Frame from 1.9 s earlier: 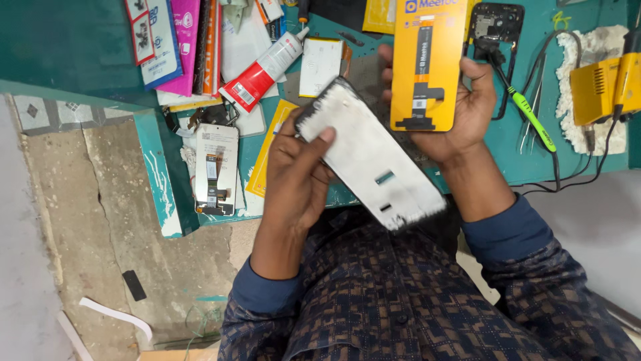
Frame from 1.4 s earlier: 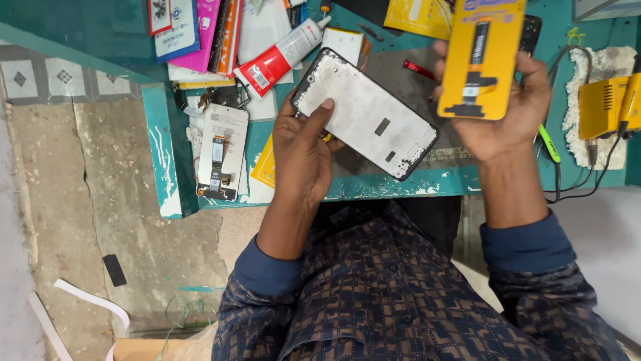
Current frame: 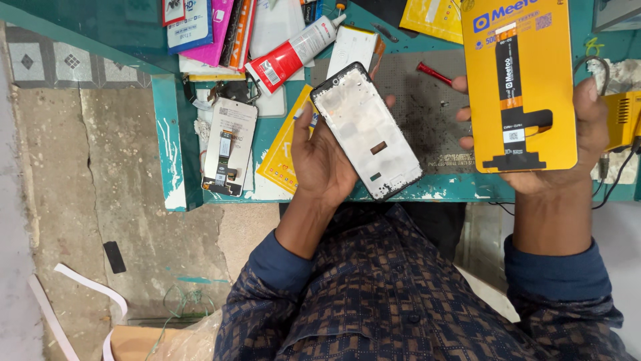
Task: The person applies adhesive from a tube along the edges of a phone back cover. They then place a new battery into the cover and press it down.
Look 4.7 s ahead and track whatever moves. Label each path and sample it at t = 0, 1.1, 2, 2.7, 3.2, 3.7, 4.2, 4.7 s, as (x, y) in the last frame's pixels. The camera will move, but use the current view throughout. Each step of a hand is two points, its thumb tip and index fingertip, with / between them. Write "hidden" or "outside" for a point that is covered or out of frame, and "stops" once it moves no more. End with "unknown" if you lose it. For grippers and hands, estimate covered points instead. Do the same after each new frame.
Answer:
black phone frame with silver plate: (367, 130) (380, 143) (375, 131) (393, 119) (391, 118) (401, 123) (411, 125) (401, 135)
Meetoo replacement screen with yellow back: (521, 78) (538, 113) (486, 125) (457, 113) (448, 109) (460, 114) (479, 119) (449, 109)
left hand: (309, 106)/(357, 77) (322, 119)/(364, 85) (318, 116)/(344, 74) (347, 104)/(350, 74) (355, 102)/(346, 63) (372, 107)/(344, 60) (390, 112)/(346, 52) (374, 122)/(337, 58)
right hand: (596, 93)/(497, 56) (523, 174)/(536, 74) (490, 197)/(558, 71) (471, 186)/(526, 61) (449, 182)/(498, 63) (458, 167)/(495, 63) (481, 161)/(517, 45) (450, 180)/(496, 68)

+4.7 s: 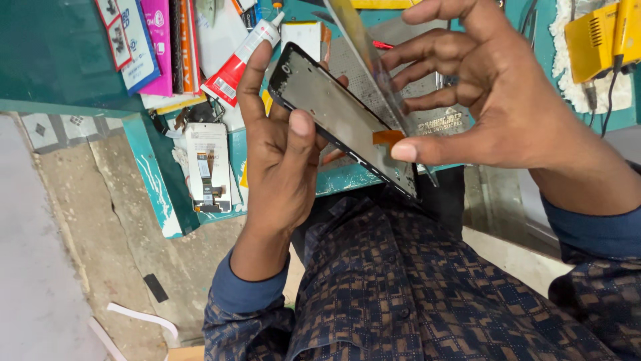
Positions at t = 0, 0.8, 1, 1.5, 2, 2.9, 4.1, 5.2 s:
black phone frame with silver plate: (343, 118) (346, 120) (346, 118) (335, 122) (331, 126) (330, 136) hidden hidden
Meetoo replacement screen with yellow back: (379, 80) (382, 84) (372, 84) (361, 100) (359, 106) (347, 111) (335, 121) (305, 103)
left hand: (301, 113)/(263, 56) (302, 113)/(266, 59) (303, 112)/(268, 56) (301, 115)/(267, 55) (301, 118)/(265, 57) (300, 115)/(262, 59) (309, 121)/(318, 76) (220, 71)/(261, 52)
right hand: (405, 153)/(408, 26) (396, 148)/(405, 28) (393, 156)/(397, 34) (392, 170)/(386, 51) (391, 175)/(383, 59) (385, 184)/(367, 96) (381, 145)/(383, 113) (365, 153)/(367, 153)

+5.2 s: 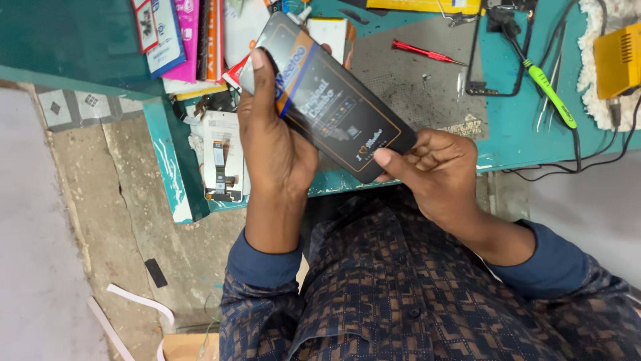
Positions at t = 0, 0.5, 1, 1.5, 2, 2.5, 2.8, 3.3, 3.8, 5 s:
Meetoo replacement screen with yellow back: (330, 98) (338, 109) (394, 153) (389, 141) (394, 151) (399, 150) (397, 150) (367, 116) (370, 120) (375, 138)
left hand: (252, 60)/(292, 43) (290, 74)/(299, 54) (411, 152)/(412, 124) (401, 129)/(399, 103) (400, 124)/(402, 107) (403, 119)/(402, 100) (403, 114)/(402, 92) (338, 74)/(347, 60) (337, 85)/(325, 86) (309, 151)/(288, 117)
right hand: (384, 153)/(386, 153) (392, 161)/(418, 176) (419, 157)/(420, 118) (402, 145)/(396, 134) (399, 131)/(398, 125) (408, 120)/(404, 112) (410, 118)/(402, 113) (412, 172)/(424, 144) (414, 171)/(417, 159) (442, 137)/(448, 105)

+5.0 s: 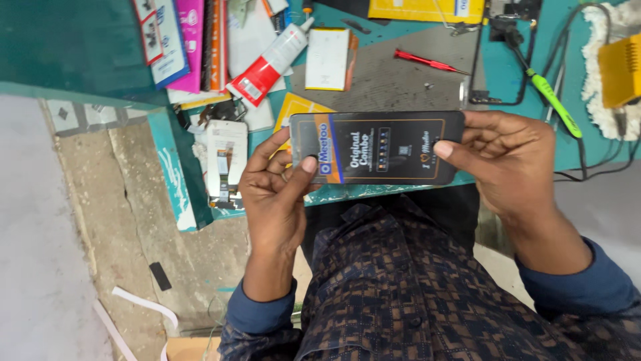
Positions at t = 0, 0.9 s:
Meetoo replacement screen with yellow back: (377, 148) (376, 103)
left hand: (311, 162)/(290, 128) (292, 123)/(256, 75)
right hand: (445, 147)/(451, 115) (453, 96)/(449, 41)

